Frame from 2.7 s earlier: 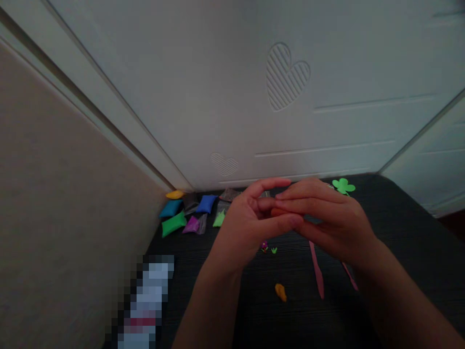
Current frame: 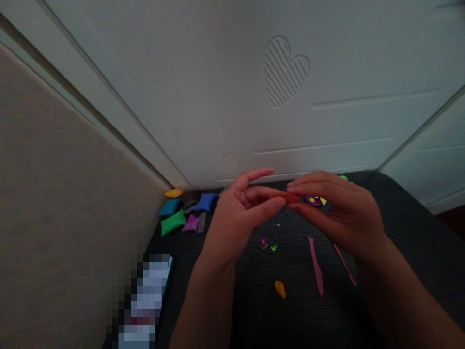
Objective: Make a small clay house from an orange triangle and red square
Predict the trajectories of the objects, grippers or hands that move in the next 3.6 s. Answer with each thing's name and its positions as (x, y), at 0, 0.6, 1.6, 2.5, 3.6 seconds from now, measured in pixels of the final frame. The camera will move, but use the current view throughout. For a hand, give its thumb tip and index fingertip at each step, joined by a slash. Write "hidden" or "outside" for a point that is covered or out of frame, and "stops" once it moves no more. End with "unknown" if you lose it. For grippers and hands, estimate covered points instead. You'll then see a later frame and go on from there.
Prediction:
orange-red clay piece: (289, 198) (286, 194) (289, 200) (287, 204) (291, 212)
left hand: (284, 202)/(275, 171) (279, 198)/(268, 172) (286, 214)/(274, 167) (284, 216)/(279, 174) (281, 210)/(278, 176)
right hand: (295, 208)/(287, 194) (294, 204)/(288, 190) (297, 215)/(291, 198) (297, 217)/(290, 198) (290, 226)/(285, 210)

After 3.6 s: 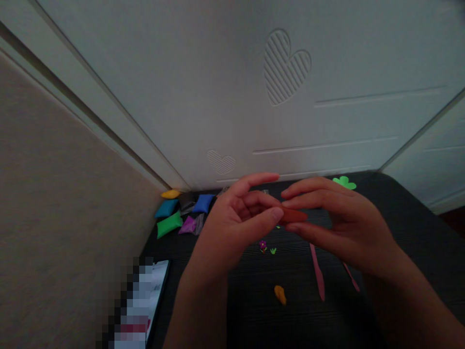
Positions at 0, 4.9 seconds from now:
left hand: (282, 214)/(278, 177) (283, 230)/(272, 204)

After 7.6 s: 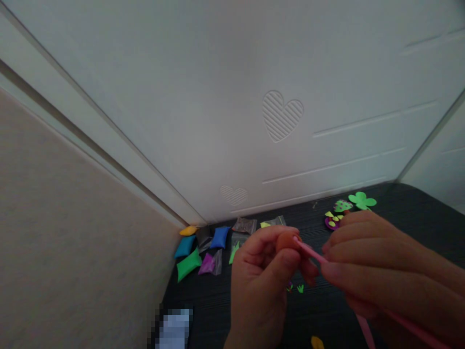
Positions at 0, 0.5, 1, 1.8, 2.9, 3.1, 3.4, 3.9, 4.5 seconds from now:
orange-red clay piece: (288, 243) (313, 267) (294, 243) (288, 247) (297, 262) (299, 261) (304, 266) (307, 261) (307, 270)
pink ball-tipped sculpting stick: hidden (395, 232) (381, 304) (388, 272) hidden hidden (410, 254) (415, 248) (407, 234)
left hand: (303, 251)/(298, 235) (334, 285)/(328, 264) (308, 253)/(303, 236) (296, 255)/(298, 241) (300, 275)/(307, 247) (296, 273)/(304, 242) (297, 271)/(313, 249) (312, 284)/(308, 240) (309, 286)/(311, 250)

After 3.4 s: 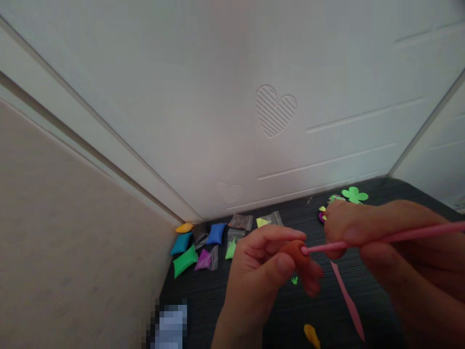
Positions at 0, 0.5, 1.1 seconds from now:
pink ball-tipped sculpting stick: (389, 238) (393, 232) (388, 220)
left hand: (287, 260)/(303, 238) (301, 271)/(299, 230) (299, 273)/(301, 239)
right hand: (359, 254)/(343, 238) (357, 254)/(344, 244) (354, 240)/(347, 232)

